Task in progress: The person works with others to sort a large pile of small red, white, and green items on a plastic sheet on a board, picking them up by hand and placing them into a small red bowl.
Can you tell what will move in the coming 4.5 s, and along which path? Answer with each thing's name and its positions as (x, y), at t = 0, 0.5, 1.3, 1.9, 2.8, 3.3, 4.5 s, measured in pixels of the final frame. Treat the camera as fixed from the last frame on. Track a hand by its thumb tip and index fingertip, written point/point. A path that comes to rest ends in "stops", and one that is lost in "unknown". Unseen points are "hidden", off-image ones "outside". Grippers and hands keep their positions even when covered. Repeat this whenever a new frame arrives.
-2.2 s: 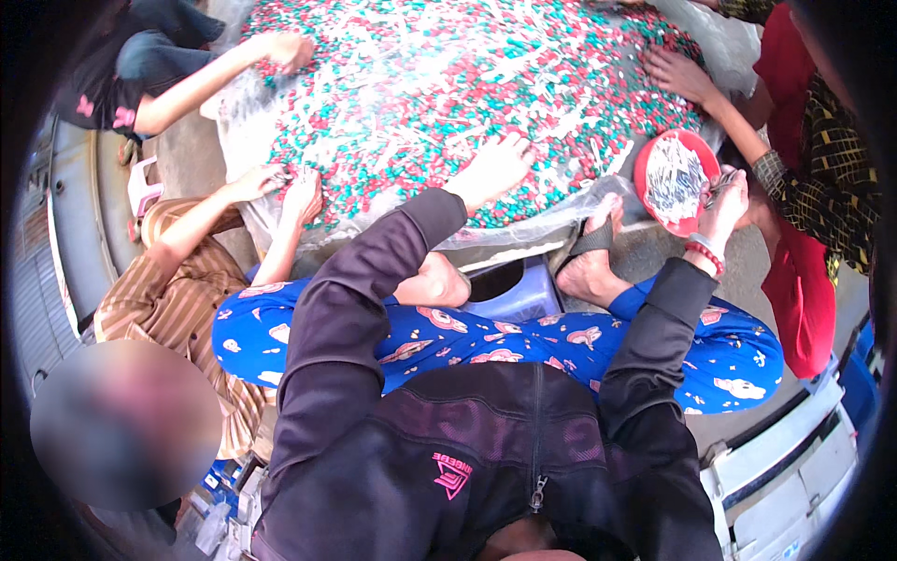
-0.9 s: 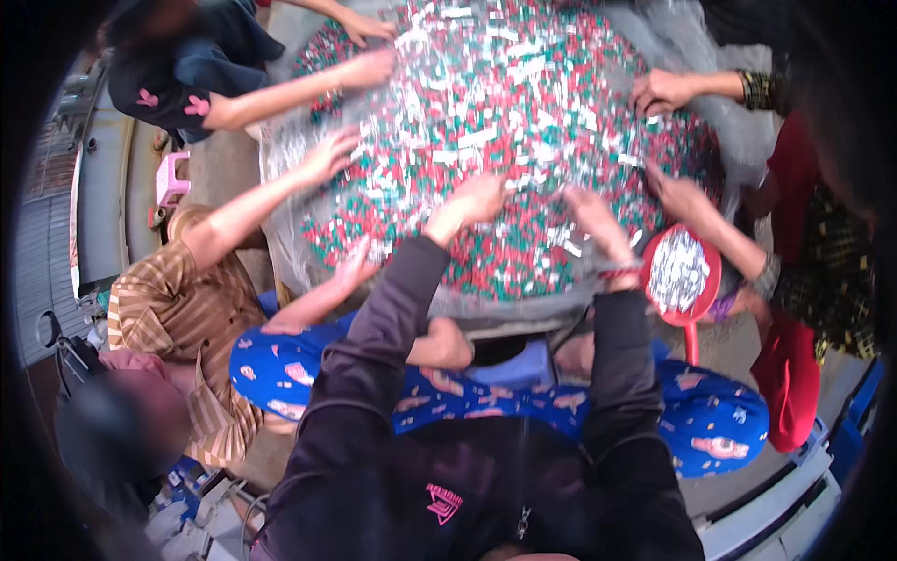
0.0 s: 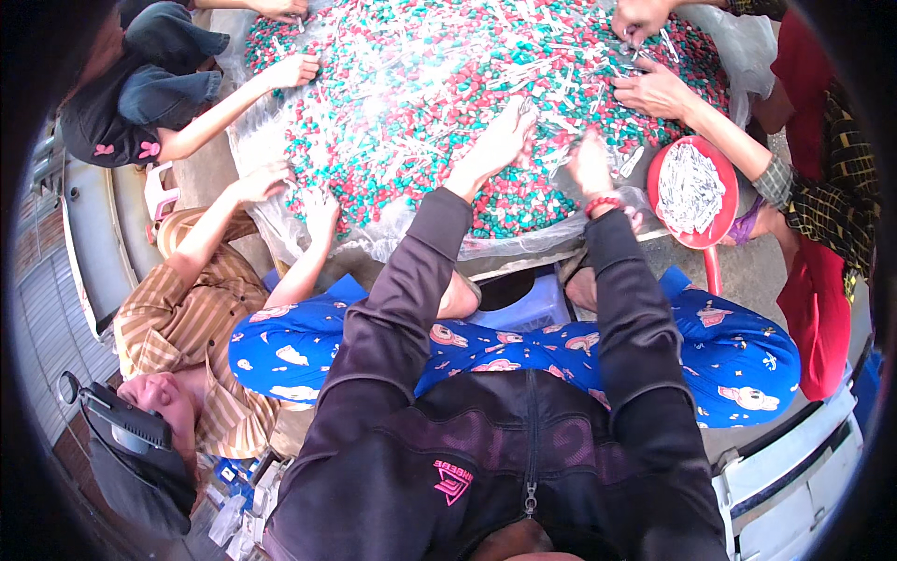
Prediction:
bunch of white plastic strips: hidden hidden (570, 169) (554, 156) (570, 151) (582, 149) (592, 155)
small handful of white plastic strips: (523, 109) (497, 118) (454, 135) (499, 129) (560, 126) (425, 110) (496, 125)
left hand: (536, 119)/(532, 124) (558, 170)/(556, 164) (467, 117)/(469, 132) (475, 153)/(455, 155) (556, 134)/(552, 122) (448, 113)/(447, 116) (514, 133)/(517, 122)
right hand: (577, 145)/(587, 133) (619, 146)/(638, 151) (585, 132)/(572, 136) (538, 160)/(555, 152) (605, 158)/(608, 159) (589, 120)/(582, 127) (579, 157)/(590, 154)

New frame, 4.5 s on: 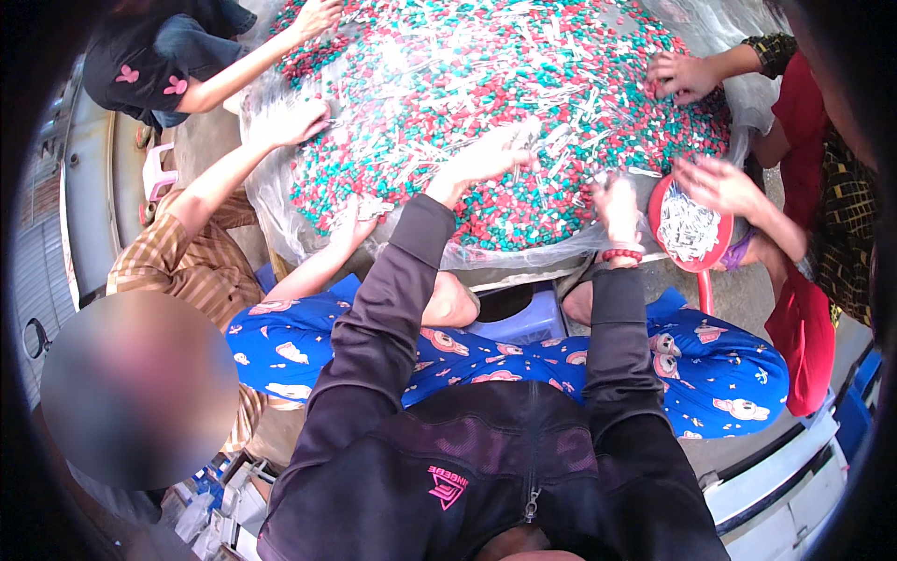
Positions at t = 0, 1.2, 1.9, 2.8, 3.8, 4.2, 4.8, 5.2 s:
small red bowl with handle: (691, 223) (691, 223) (689, 216) (662, 205) outside outside hidden hidden
bunch of white plastic strips: (605, 182) (594, 165) hidden hidden hidden hidden hidden hidden
left hand: (542, 150)/(543, 141) (576, 179)/(582, 141) (527, 109)/(518, 98) (374, 330)/(381, 312) (537, 327)/(534, 288) (536, 321)/(530, 288) (537, 345)/(529, 320) (536, 401)/(527, 393)
right hand: (593, 183)/(604, 181) (585, 149)/(562, 134) (725, 210)/(717, 202) (708, 237)/(697, 256) outside outside outside (495, 113)/(463, 102)

